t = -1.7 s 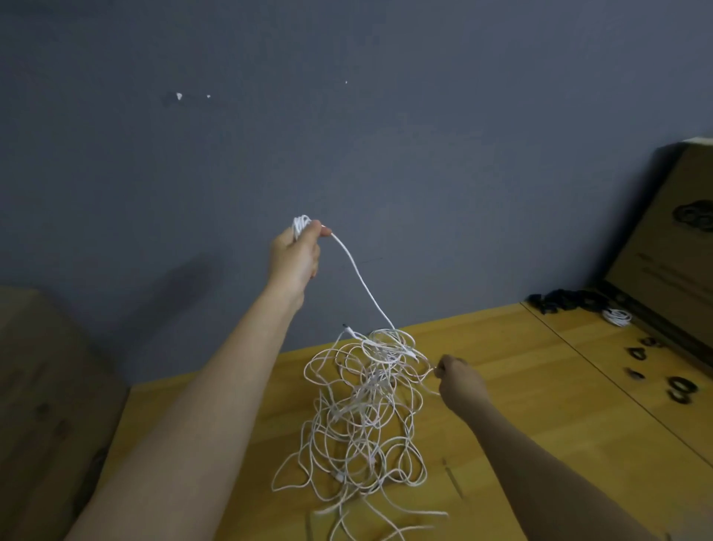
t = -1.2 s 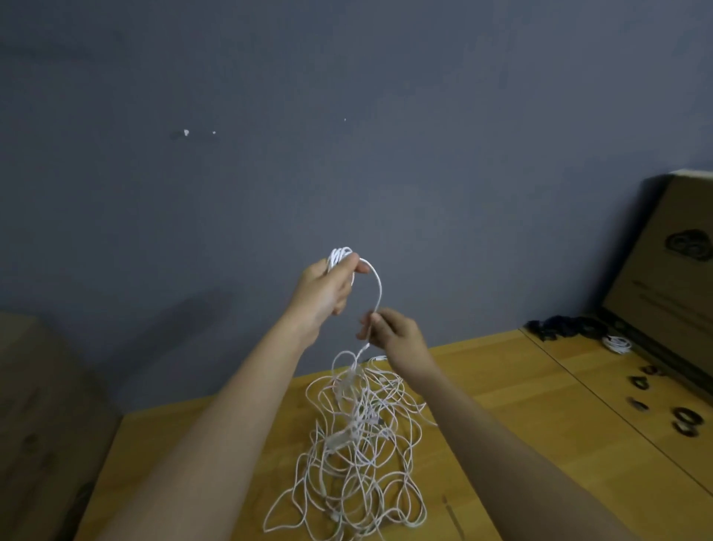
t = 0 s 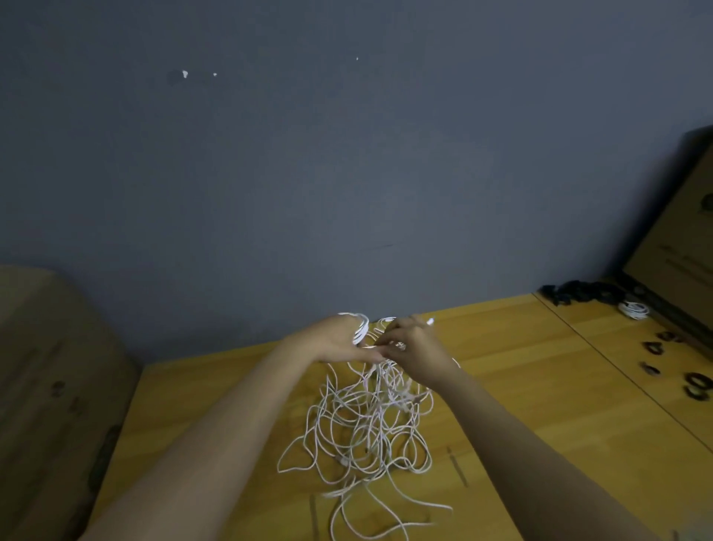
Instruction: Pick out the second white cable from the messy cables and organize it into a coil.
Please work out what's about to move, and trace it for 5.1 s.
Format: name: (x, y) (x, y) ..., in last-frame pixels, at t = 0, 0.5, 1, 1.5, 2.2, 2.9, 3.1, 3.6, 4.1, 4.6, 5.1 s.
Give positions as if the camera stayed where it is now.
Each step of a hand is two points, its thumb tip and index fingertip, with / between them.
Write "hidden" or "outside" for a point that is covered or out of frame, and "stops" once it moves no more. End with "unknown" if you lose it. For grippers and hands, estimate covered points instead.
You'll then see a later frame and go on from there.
white cable: (360, 329) (322, 285) (336, 263) (329, 243) (351, 249) (336, 216) (336, 231) (364, 303) (342, 285) (348, 310) (366, 320)
tangled pile of white cables: (368, 424) (371, 409) (369, 416) stops
left hand: (385, 350)/(355, 342) (338, 292)/(323, 298) (351, 268)/(334, 283) (345, 243)/(331, 263) (368, 249)/(354, 267) (351, 206)/(348, 219) (363, 240)/(352, 248) (383, 295)/(371, 323) (348, 267)/(352, 286) (370, 309)/(354, 334) (378, 322)/(365, 339)
right hand: (376, 347)/(375, 344) (431, 329)/(433, 350) (437, 322)/(444, 312) (415, 308)/(403, 303) (391, 281)/(378, 287) (361, 313)/(358, 319) (359, 311)/(359, 314) (379, 295)/(380, 298) (364, 364)/(360, 378) (367, 329)/(364, 326) (386, 342)/(383, 357)

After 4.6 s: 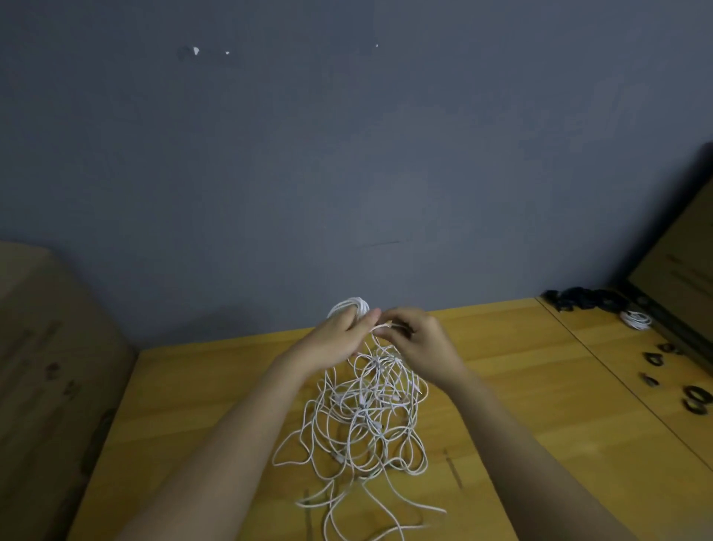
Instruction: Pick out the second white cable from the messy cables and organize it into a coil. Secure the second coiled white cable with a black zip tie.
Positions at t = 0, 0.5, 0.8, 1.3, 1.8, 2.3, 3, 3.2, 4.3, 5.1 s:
white cable: (354, 308) (372, 320) (362, 317) (374, 313) (360, 272) (336, 299) (345, 315) (351, 304) (533, 299) (646, 323)
left hand: (378, 309)/(359, 332) (385, 323)/(372, 339) (363, 301)/(355, 329) (376, 285)/(364, 320) (373, 259)/(369, 277) (361, 318)/(344, 319) (366, 320)/(351, 319) (370, 306)/(355, 317) (561, 296)/(551, 304) (650, 290)/(636, 310)
right hand: (373, 329)/(371, 326) (392, 342)/(388, 358) (399, 326)/(388, 340) (417, 273)/(407, 282) (370, 330)/(364, 346) (366, 347)/(367, 356) (389, 347)/(383, 347) (401, 333)/(396, 334) (550, 293)/(542, 304) (654, 294)/(643, 313)

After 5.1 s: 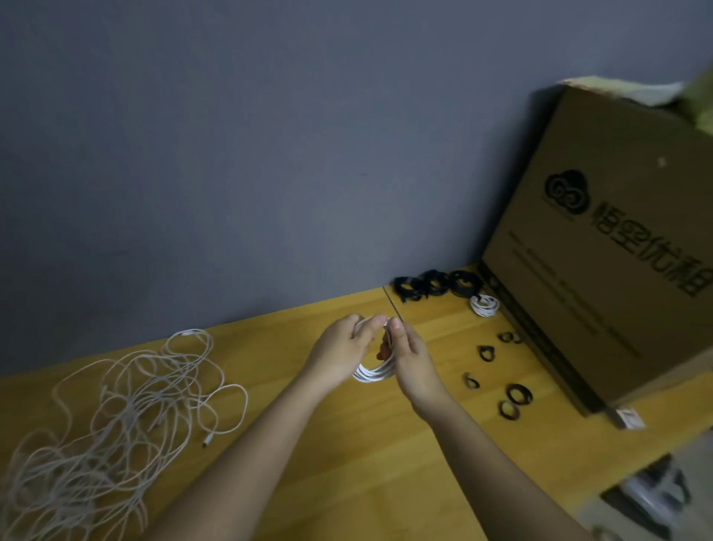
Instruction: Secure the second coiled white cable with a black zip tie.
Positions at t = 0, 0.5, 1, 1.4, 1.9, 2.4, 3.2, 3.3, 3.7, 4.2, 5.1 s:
white cable: (373, 359) (491, 348) (528, 347) (534, 369) (533, 382) (514, 348) (479, 386) (477, 388) (477, 396) (470, 396) (453, 378)
black cable tie: (471, 382) (471, 382) (471, 382) (476, 385) (476, 386) (478, 355) (458, 350) (460, 354) (467, 360) (460, 361) (440, 341)
left hand: (380, 314)/(366, 342) (489, 311)/(476, 330) (501, 325)/(494, 338) (474, 369)/(468, 375) (472, 381)/(472, 380) (485, 352)/(488, 354) (461, 349)/(460, 354) (460, 351)/(460, 355) (471, 362)/(470, 353) (464, 363)/(466, 354) (441, 341)/(442, 331)
right hand: (389, 318)/(378, 343) (506, 314)/(488, 324) (533, 322)/(528, 332) (539, 345)/(536, 354) (531, 359)/(531, 366) (517, 320)/(515, 338) (479, 349)/(473, 370) (478, 350)/(472, 370) (478, 350)/(468, 365) (466, 368)/(458, 358) (461, 352)/(452, 353)

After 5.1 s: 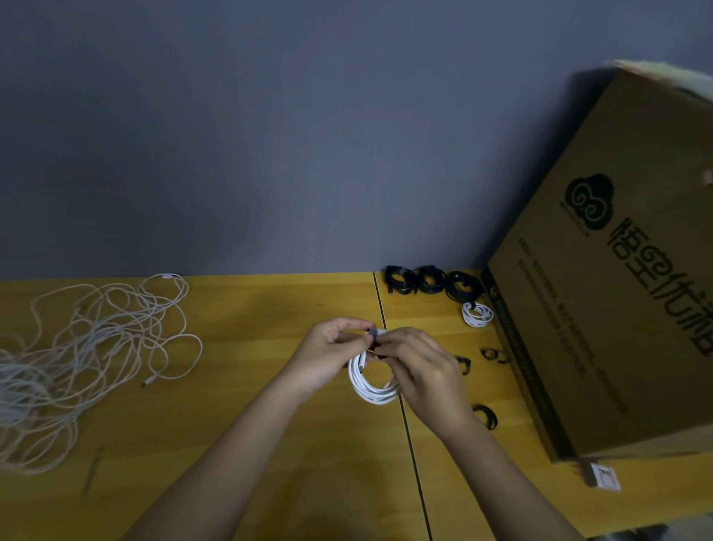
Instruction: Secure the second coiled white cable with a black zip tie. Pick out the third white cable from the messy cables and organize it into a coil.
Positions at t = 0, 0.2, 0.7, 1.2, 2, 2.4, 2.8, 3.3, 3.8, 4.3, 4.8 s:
white cable: (371, 379) (374, 376) (385, 360) (368, 360) (363, 344) (371, 340) (387, 335) (442, 319) (443, 318) (445, 315) (451, 315)
black cable tie: (373, 336) (378, 340) (389, 323) (380, 332) (376, 315) (383, 315) (394, 311) (451, 304) stops
left hand: (373, 336)/(377, 326) (375, 338)/(385, 330) (384, 322)/(393, 317) (375, 331)/(366, 309) (370, 318)/(363, 311) (369, 328)/(371, 309) (373, 321)/(381, 308) (404, 312)/(401, 308) (395, 314)/(393, 314) (395, 317)/(393, 316) (323, 334)/(318, 332)
right hand: (385, 353)/(378, 352) (383, 352)/(378, 353) (391, 309)/(387, 314) (379, 318)/(380, 306) (371, 321)/(363, 315) (381, 320)/(374, 319) (392, 320)/(387, 337) (449, 311)/(450, 329) (443, 313)/(451, 310) (438, 330)/(455, 309) (391, 327)/(386, 316)

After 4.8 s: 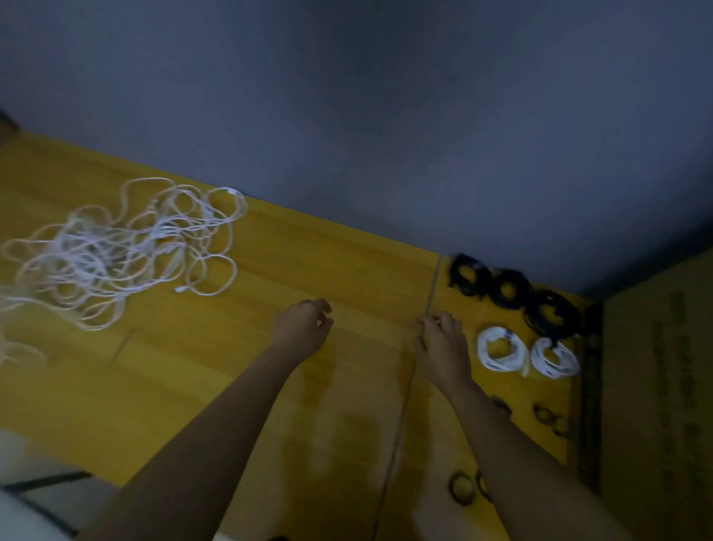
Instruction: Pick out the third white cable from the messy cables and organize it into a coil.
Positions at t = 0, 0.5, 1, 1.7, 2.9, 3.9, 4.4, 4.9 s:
white cable: hidden hidden hidden hidden hidden (165, 249) outside outside
tangled pile of white cables: (123, 254) (123, 254) (123, 254) (114, 243) (27, 233) (40, 224) outside outside
left hand: (331, 314)/(330, 307) (66, 246)/(71, 242) outside outside outside (84, 223)/(106, 218) outside outside
right hand: (418, 332)/(421, 316) (181, 254)/(185, 247) (43, 274)/(39, 252) outside (33, 240)/(36, 230) (163, 249)/(169, 246) (3, 113)/(17, 125) outside

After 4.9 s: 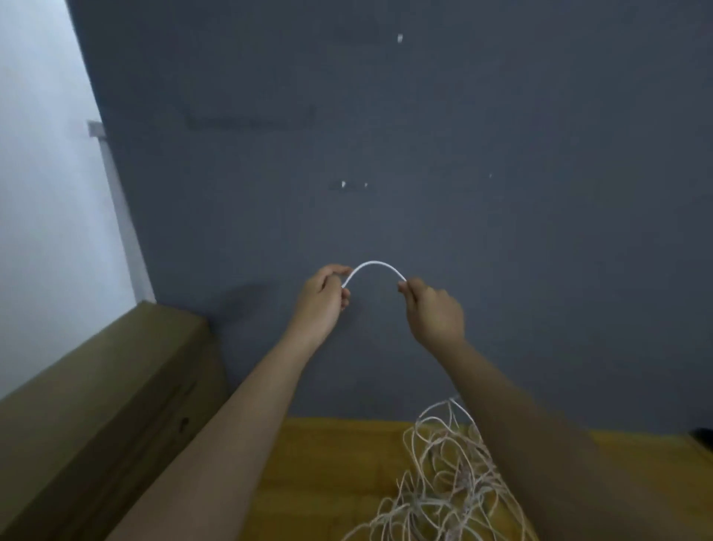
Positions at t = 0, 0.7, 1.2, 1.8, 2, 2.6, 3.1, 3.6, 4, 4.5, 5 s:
white cable: (374, 263) (411, 202) (363, 355) (373, 431) (376, 418) (363, 440) (345, 411) (400, 430) (398, 355) (454, 186) (403, 324)
left hand: (330, 279)/(352, 271) (383, 168)/(396, 191) (362, 308)/(373, 302) (373, 412)/(393, 408) (366, 409)/(369, 454) (354, 406)/(360, 428) (342, 370)/(345, 378) (391, 418)/(376, 447) (385, 335)/(381, 362) (435, 193)/(436, 224) (402, 288)/(406, 308)
right hand: (404, 281)/(407, 289) (410, 251)/(403, 261) (372, 408)/(374, 399) (395, 426)/(395, 419) (391, 410)/(395, 394) (382, 416)/(370, 429) (353, 480)/(350, 490) (410, 425)/(417, 424) (431, 384)/(423, 396) (546, 156)/(531, 161) (404, 367)/(410, 381)

